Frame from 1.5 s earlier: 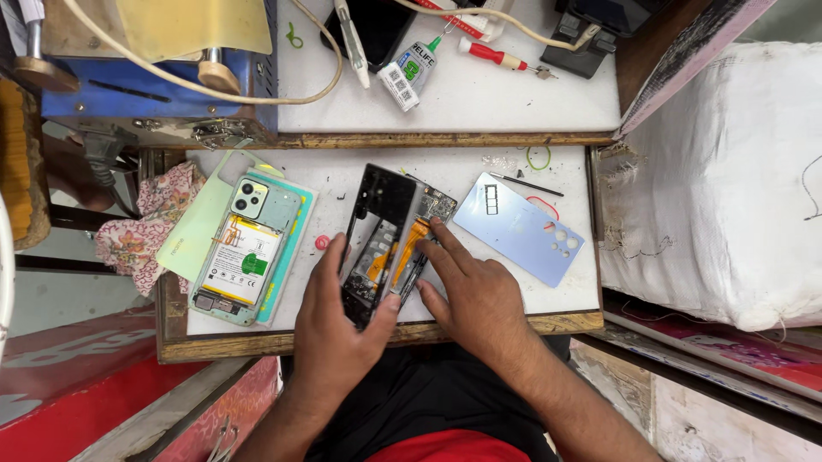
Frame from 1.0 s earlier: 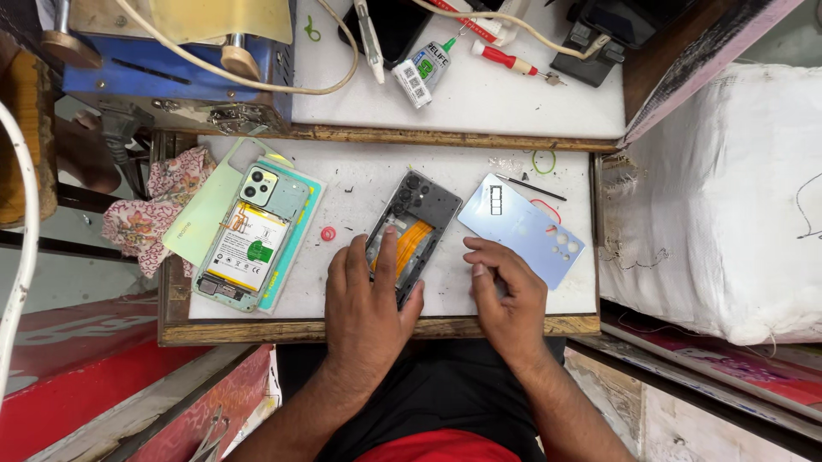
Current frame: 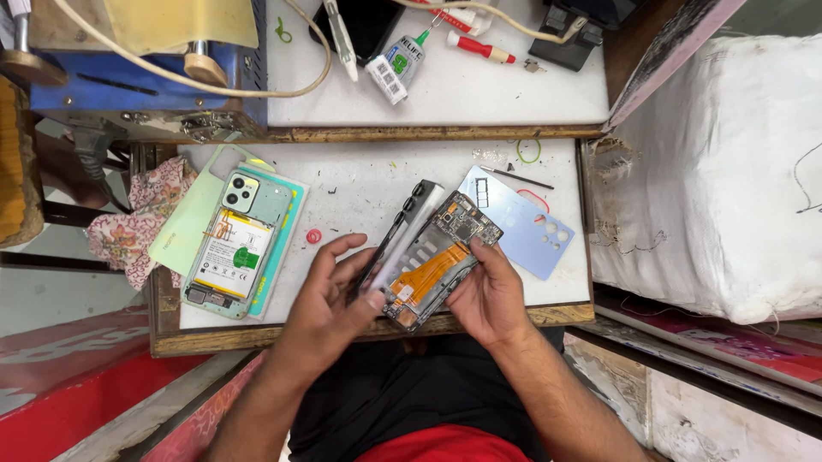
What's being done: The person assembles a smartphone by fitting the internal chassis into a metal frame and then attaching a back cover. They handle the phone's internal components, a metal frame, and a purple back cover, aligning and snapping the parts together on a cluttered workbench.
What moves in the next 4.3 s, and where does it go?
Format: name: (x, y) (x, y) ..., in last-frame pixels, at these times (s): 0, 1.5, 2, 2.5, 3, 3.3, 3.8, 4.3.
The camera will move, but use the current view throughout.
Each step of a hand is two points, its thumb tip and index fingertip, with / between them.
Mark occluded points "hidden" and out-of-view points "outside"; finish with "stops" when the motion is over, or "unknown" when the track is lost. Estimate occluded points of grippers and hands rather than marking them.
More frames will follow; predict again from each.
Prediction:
black and silver phone frame: (399, 244) (443, 261) (394, 246) (413, 269) (409, 282) (416, 271) (418, 252) (411, 224)
phone chassis with orange flex cable: (439, 262) (439, 269) (398, 249) (411, 276) (410, 288) stops
left hand: (378, 295)/(365, 240) (438, 324)/(417, 251) (366, 286)/(381, 231) (389, 322)/(409, 254) (389, 334)/(410, 260) (390, 317)/(402, 273) (388, 283)/(409, 247) (362, 235)/(373, 212)
right hand: (476, 238)/(446, 220) (496, 245)/(459, 219) (537, 246)/(479, 202) (477, 295)/(472, 254) (447, 318)/(449, 255) (461, 311)/(474, 249) (486, 277)/(502, 252) (459, 318)/(454, 295)

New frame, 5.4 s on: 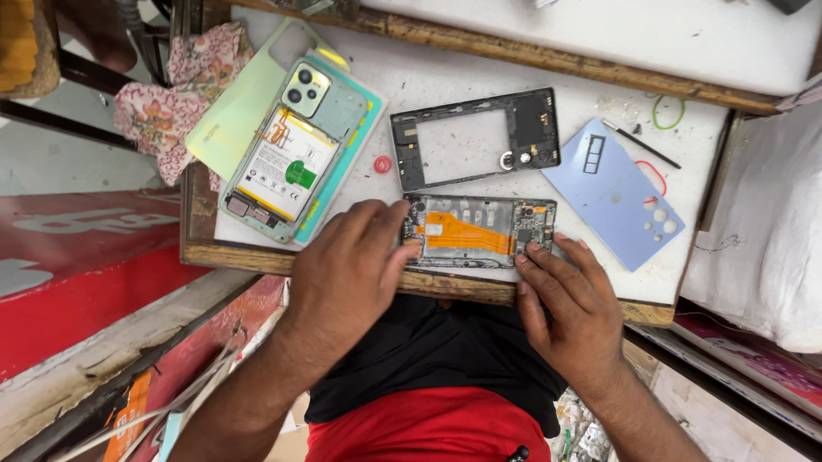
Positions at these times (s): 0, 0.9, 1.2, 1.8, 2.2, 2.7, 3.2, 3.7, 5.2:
black and silver phone frame: (475, 139) (475, 139) (475, 139) (475, 139) (475, 139) (475, 139) (478, 128) (543, 214) (488, 227)
phone chassis with orange flex cable: (478, 232) (479, 229) (485, 224) (492, 208) (493, 217) (488, 235) (490, 229) (490, 229) (479, 231)
left hand: (416, 250)/(400, 202) (422, 281)/(424, 226) (425, 269)/(428, 235) (434, 199)/(434, 206) (433, 217)/(429, 219) (428, 279)/(418, 254) (465, 190)/(464, 170) (467, 216)/(473, 202) (455, 274)/(487, 198)
right hand: (525, 282)/(520, 258) (515, 269)/(523, 229) (514, 273)/(529, 225) (577, 194)/(557, 187) (574, 208)/(553, 203) (523, 275)/(534, 249) (526, 262)/(532, 244) (583, 264)/(616, 223) (542, 271)/(552, 238)

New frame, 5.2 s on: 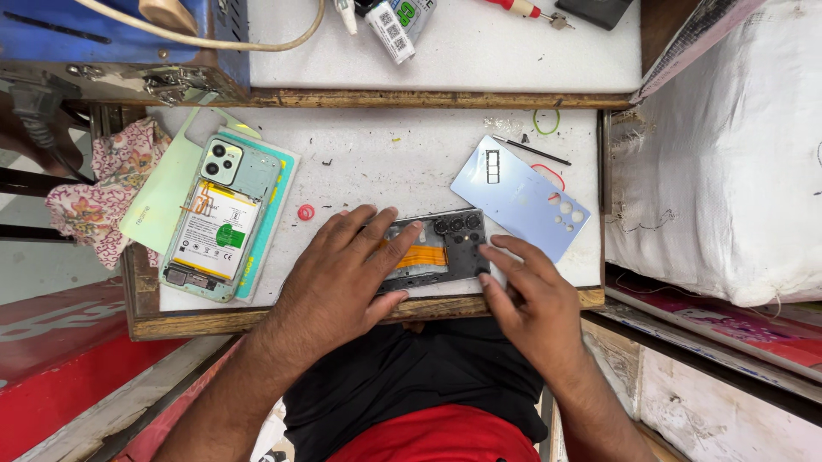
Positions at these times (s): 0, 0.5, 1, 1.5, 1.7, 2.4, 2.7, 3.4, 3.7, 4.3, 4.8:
black and silver phone frame: (417, 250) (412, 251) (414, 247) (420, 225) (418, 224) (418, 221) (420, 214) (445, 204) (447, 218) (454, 270) (429, 272)
phone chassis with orange flex cable: (417, 255) (411, 256) (416, 249) (416, 221) (415, 222) hidden hidden hidden hidden hidden hidden
left hand: (404, 299)/(413, 224) (384, 311)/(373, 231) (390, 294)/(386, 237) (364, 246)/(368, 223) (366, 245)/(367, 224) (398, 238)/(402, 207) (395, 219)/(405, 202) (411, 226)/(417, 199) (406, 233)/(409, 217) (442, 292)/(446, 262) (403, 284)/(402, 256)
right hand: (485, 280)/(486, 248) (462, 292)/(469, 252) (466, 282)/(468, 238) (472, 230)/(472, 196) (473, 226)/(473, 199) (428, 228)/(424, 201) (432, 220)/(429, 199) (477, 206)/(466, 188) (479, 228)/(490, 185) (469, 271)/(477, 247) (448, 285)/(458, 249)

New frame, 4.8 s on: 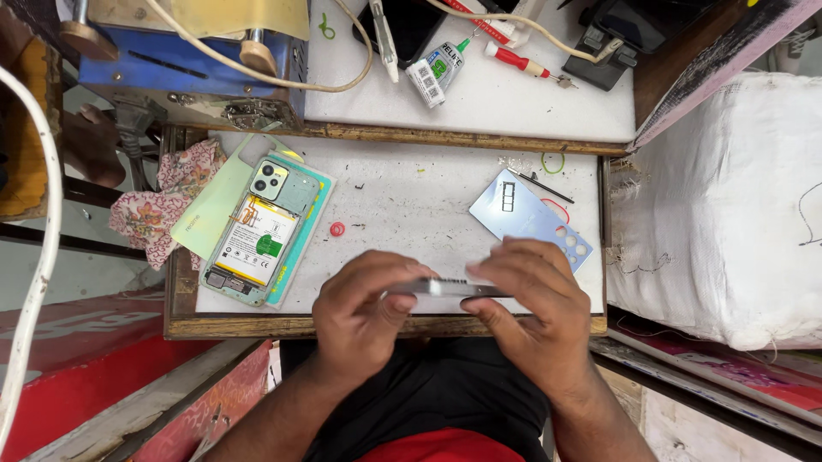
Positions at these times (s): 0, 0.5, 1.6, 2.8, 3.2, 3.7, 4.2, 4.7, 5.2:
black and silver phone frame: (450, 287) (450, 276) (500, 263) (499, 265) (479, 260) (435, 286) (425, 241) stops
phone chassis with orange flex cable: hidden hidden hidden hidden hidden (442, 291) (429, 247) (420, 249) (420, 249)
left hand: (423, 299)/(425, 273) (417, 284)/(436, 261) (473, 272)/(478, 258) (466, 273)/(490, 247) (456, 265)/(460, 242) (416, 317)/(416, 314) (409, 310)/(417, 289) (386, 283)/(385, 274) (397, 288)/(397, 277)
right hand: (463, 305)/(474, 271) (471, 292)/(471, 266) (511, 267)/(514, 253) (488, 275)/(494, 242) (469, 268)/(482, 234) (435, 287)/(442, 265) (504, 265)/(492, 257) (499, 200)/(514, 169) (426, 242)/(413, 212)

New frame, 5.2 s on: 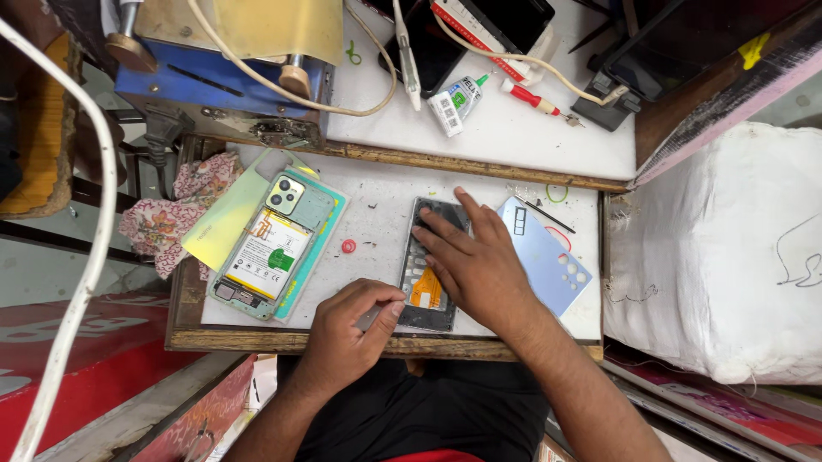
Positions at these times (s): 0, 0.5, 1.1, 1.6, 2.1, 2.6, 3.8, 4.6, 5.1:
black and silver phone frame: (433, 264) (433, 264) (433, 264) (433, 264) (433, 264) (433, 264) (497, 281) (518, 276) (512, 275)
phone chassis with orange flex cable: (428, 275) (428, 275) (428, 275) (428, 275) (428, 275) (428, 275) (497, 284) (516, 284) (512, 282)
small black SIM tray: (519, 221) (519, 221) (519, 221) (519, 214) hidden hidden (481, 290) (470, 298) (488, 282)
left hand: (400, 307)/(400, 295) (402, 310)/(402, 298) (398, 309)/(400, 298) (398, 308)/(400, 296) (398, 305)/(397, 292) (391, 301)/(391, 290) (474, 289)/(480, 283) (460, 292)/(458, 277) (480, 289)/(475, 268)
right hand: (430, 263)/(419, 232) (429, 281)/(423, 232) (438, 270)/(429, 238) (514, 230)/(534, 208) (510, 231)/(514, 226) (420, 299)/(428, 278) (513, 285)/(520, 223) (540, 281)/(538, 252) (530, 282)/(528, 258)

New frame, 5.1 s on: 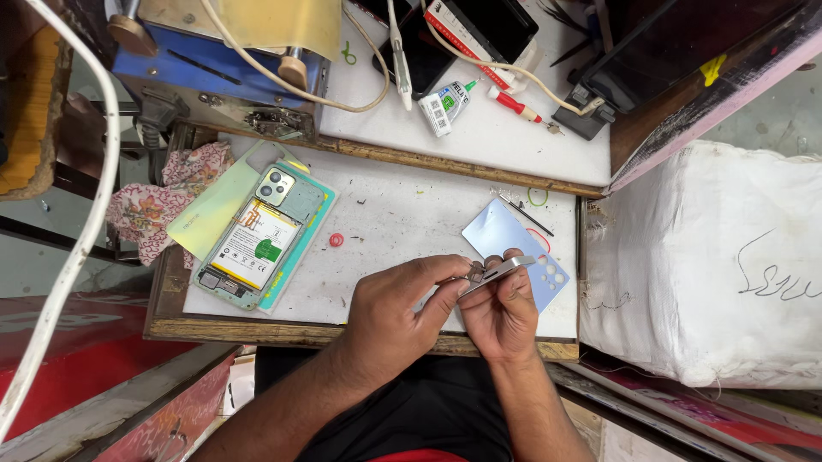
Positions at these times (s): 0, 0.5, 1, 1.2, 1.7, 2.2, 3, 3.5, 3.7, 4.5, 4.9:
black and silver phone frame: (495, 275) (492, 272) (487, 273) (493, 268) (504, 261) (493, 264) (480, 280) (401, 271) (400, 277) (407, 275) (407, 275)
phone chassis with orange flex cable: (495, 278) (494, 276) (489, 277) (494, 272) (495, 270) (495, 269) (484, 287) (405, 274) (405, 279) (396, 266) (396, 266)
purple back cover: (514, 246) (514, 246) (514, 246) (514, 246) (514, 246) (514, 246) (514, 246) (514, 246) (519, 254) (553, 303) (517, 287)
left hand: (464, 285)/(460, 264) (463, 285)/(471, 264) (454, 282)/(465, 274) (457, 283)/(467, 282) (458, 293)/(498, 266) (466, 281)/(468, 265) (459, 307)/(462, 263) (387, 294)/(406, 275) (408, 331)/(408, 298) (492, 293)/(499, 284) (453, 285)/(441, 283)
right hand: (511, 282)/(510, 259) (505, 278)/(505, 263) (505, 277)/(501, 255) (505, 277)/(500, 256) (501, 278)/(494, 257) (504, 272)/(492, 253) (510, 287)/(496, 267) (537, 284)/(568, 247) (513, 310)/(555, 260) (574, 305)/(642, 277) (522, 293)/(519, 282)

